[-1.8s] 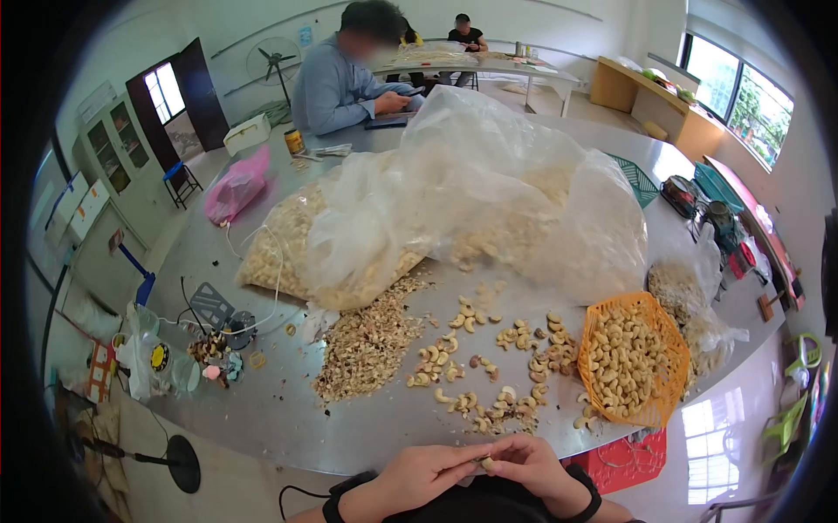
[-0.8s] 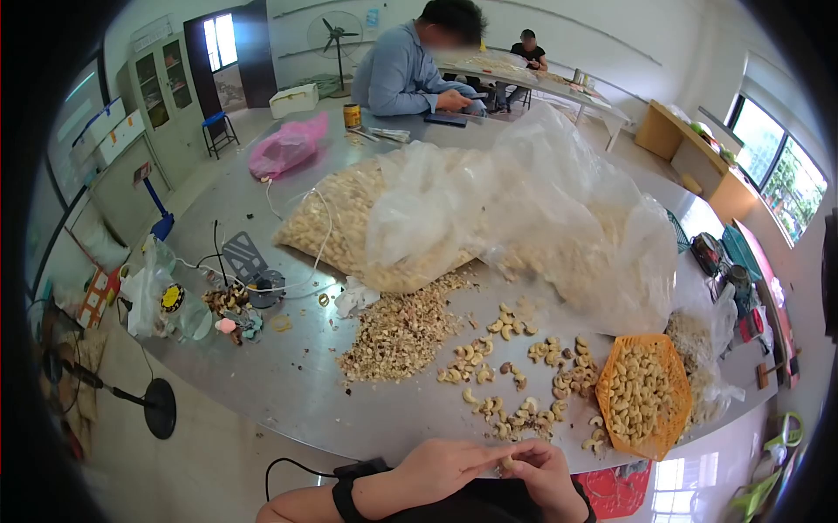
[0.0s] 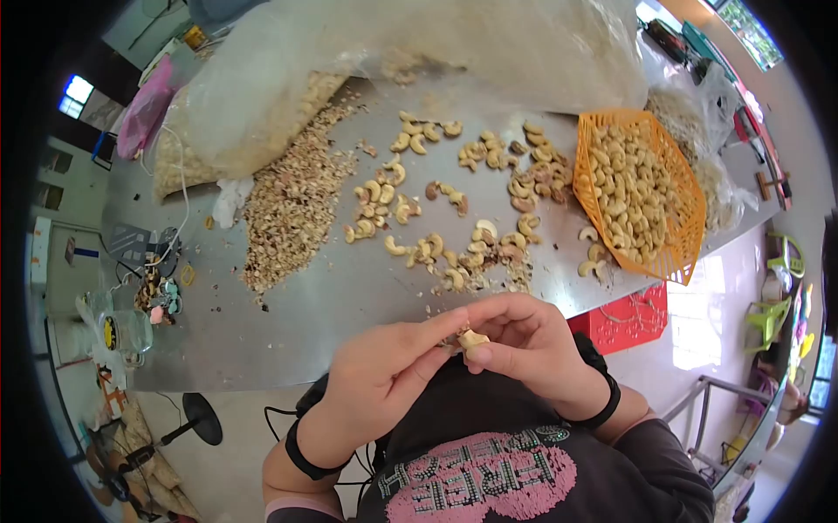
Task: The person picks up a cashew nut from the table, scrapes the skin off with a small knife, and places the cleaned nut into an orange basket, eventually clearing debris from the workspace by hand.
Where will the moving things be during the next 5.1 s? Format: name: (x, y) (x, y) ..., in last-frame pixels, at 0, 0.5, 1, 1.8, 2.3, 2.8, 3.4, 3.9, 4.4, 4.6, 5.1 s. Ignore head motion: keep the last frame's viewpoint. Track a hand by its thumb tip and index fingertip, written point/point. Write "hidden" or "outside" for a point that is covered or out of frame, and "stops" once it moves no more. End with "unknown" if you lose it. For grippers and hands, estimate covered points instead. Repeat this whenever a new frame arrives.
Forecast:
small knife with wooden handle: (448, 344) (463, 336) (457, 316) (472, 330) (465, 319) (468, 332) (470, 330) (469, 326) (468, 322) (468, 326) (468, 329)
pale cashew nut: (473, 341) (485, 335) (488, 323) (496, 327) (493, 321) (491, 324) (497, 315) (494, 315) (486, 314) (490, 317) (487, 324)
left hand: (440, 353)/(460, 313) (450, 346)/(477, 310) (441, 326)/(459, 292) (462, 343)/(485, 300) (453, 341)/(466, 307) (457, 346)/(479, 298) (464, 343)/(484, 296) (456, 339)/(481, 302) (456, 335)/(472, 295) (461, 340)/(481, 297) (454, 341)/(478, 303)
right hand: (476, 353)/(458, 318) (487, 354)/(475, 317) (489, 347)/(479, 305) (487, 354)/(490, 308) (485, 349)/(487, 303) (481, 351)/(481, 305) (494, 343)/(491, 297) (484, 339)/(493, 298) (490, 335)/(490, 292) (493, 335)/(495, 294) (491, 345)/(492, 305)

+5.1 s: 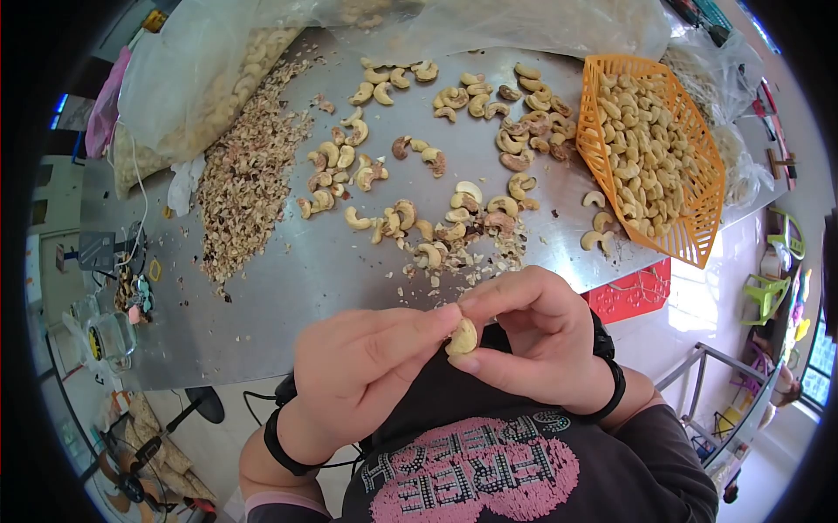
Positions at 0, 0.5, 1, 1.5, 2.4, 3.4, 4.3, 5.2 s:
small knife with wooden handle: (439, 340) (439, 344) (424, 331) (425, 326) (427, 315) (314, 186) (420, 318) (443, 325)
pale cashew nut: (462, 337) (465, 335) (461, 330) (464, 327) (460, 318) hidden hidden hidden
cashew nut with skin patches: (321, 200) (321, 200) (321, 200) (321, 200) (321, 200) hidden (457, 315) (474, 303)
left hand: (423, 350)/(450, 309) (429, 358)/(460, 312) (408, 348)/(427, 299) (421, 333)/(450, 296) (410, 323)/(440, 287) (324, 200)/(313, 173) (441, 343)/(437, 289) (435, 336)/(447, 280)
right hand: (468, 362)/(469, 313) (468, 361)/(472, 309) (469, 360)/(469, 318) (471, 351)/(475, 306) (474, 343)/(477, 311) (558, 291)/(575, 257) (472, 318)/(455, 298) (491, 298)/(467, 283)

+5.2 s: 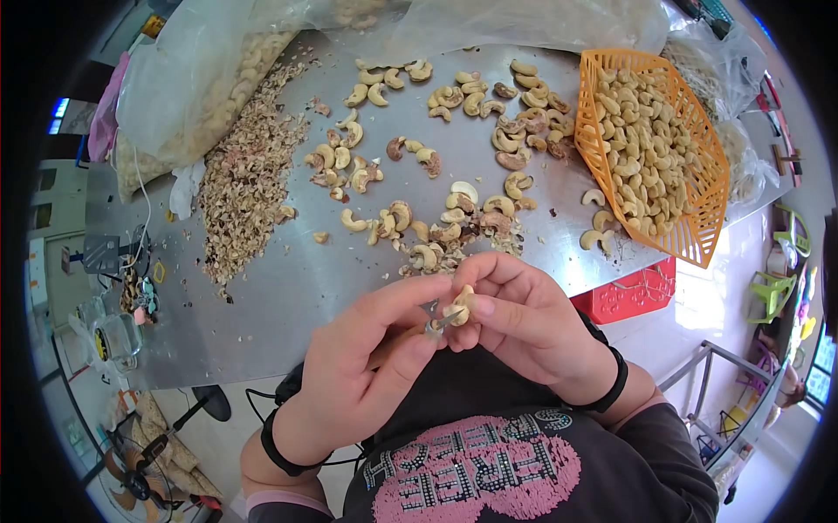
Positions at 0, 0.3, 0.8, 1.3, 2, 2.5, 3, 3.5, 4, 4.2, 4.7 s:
cashew nut with skin patches: (460, 307) (461, 304) (458, 310) (465, 307) (464, 329) (469, 316) stops
left hand: (423, 339)/(435, 284) (420, 342)/(431, 292) (425, 335)/(440, 275) (428, 341)/(443, 278) (432, 342)/(454, 301) (432, 344)/(454, 290) (434, 346)/(447, 288) (427, 339)/(452, 307) (424, 348)/(441, 296) stops
right hand: (480, 301)/(457, 286) (487, 301)/(473, 291) (475, 327)/(474, 307) (482, 328)/(466, 275) (475, 358)/(479, 302) (480, 347)/(484, 292) unknown

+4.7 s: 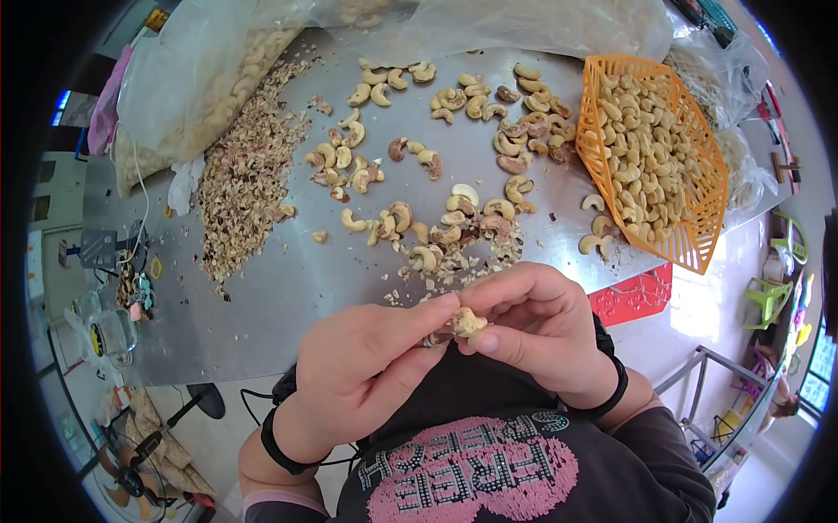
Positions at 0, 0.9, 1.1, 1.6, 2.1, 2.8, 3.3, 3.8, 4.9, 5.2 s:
small knife with wooden handle: (433, 339) (438, 338) (437, 337) (435, 334) (433, 313) (442, 326) (432, 314) (412, 318) (432, 338) (433, 338)
left hand: (426, 350)/(446, 298) (428, 353)/(448, 301) (425, 344)/(453, 301) (425, 346)/(450, 292) (426, 333)/(446, 285) (439, 342)/(460, 282) (423, 328)/(443, 285) (440, 334)/(447, 319) (427, 350)/(438, 276) (440, 355)/(453, 272)
right hand: (484, 346)/(467, 296) (480, 345)/(472, 302) (480, 341)/(474, 306) (483, 338)/(478, 309) (486, 326)/(477, 298) (491, 315)/(487, 293) (487, 317)/(489, 292) (464, 339)/(467, 309) (492, 313)/(464, 280) (480, 334)/(458, 285)

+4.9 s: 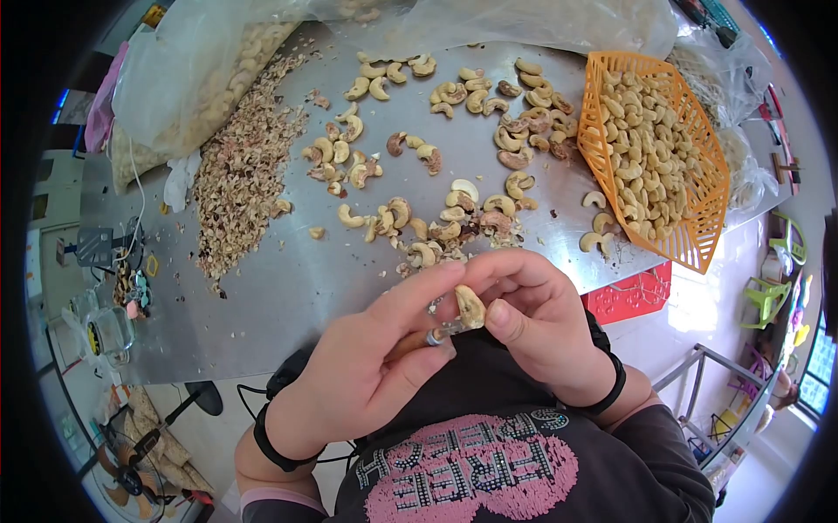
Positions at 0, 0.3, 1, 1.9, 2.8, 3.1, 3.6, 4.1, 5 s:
small knife with wooden handle: (431, 337) (432, 338) (452, 350) (444, 355) (440, 339) (440, 337) (437, 329) hidden hidden
cashew nut with skin patches: (470, 307) (468, 317) (475, 348) (476, 349) (470, 324) (468, 330) (465, 322) (666, 198) hidden
left hand: (426, 349)/(437, 273) (440, 355)/(453, 270) (435, 358)/(475, 313) (436, 371)/(469, 312) (444, 349)/(457, 264) (437, 354)/(462, 282) (429, 337)/(450, 274) (338, 285)/(361, 243) (468, 196)/(479, 166)
right hand: (493, 312)/(464, 278) (480, 334)/(458, 283) (470, 378)/(468, 319) (472, 379)/(470, 328) (479, 351)/(467, 294) (476, 356)/(465, 307) (479, 344)/(461, 299) (669, 220)/(676, 182) (518, 289)/(519, 267)

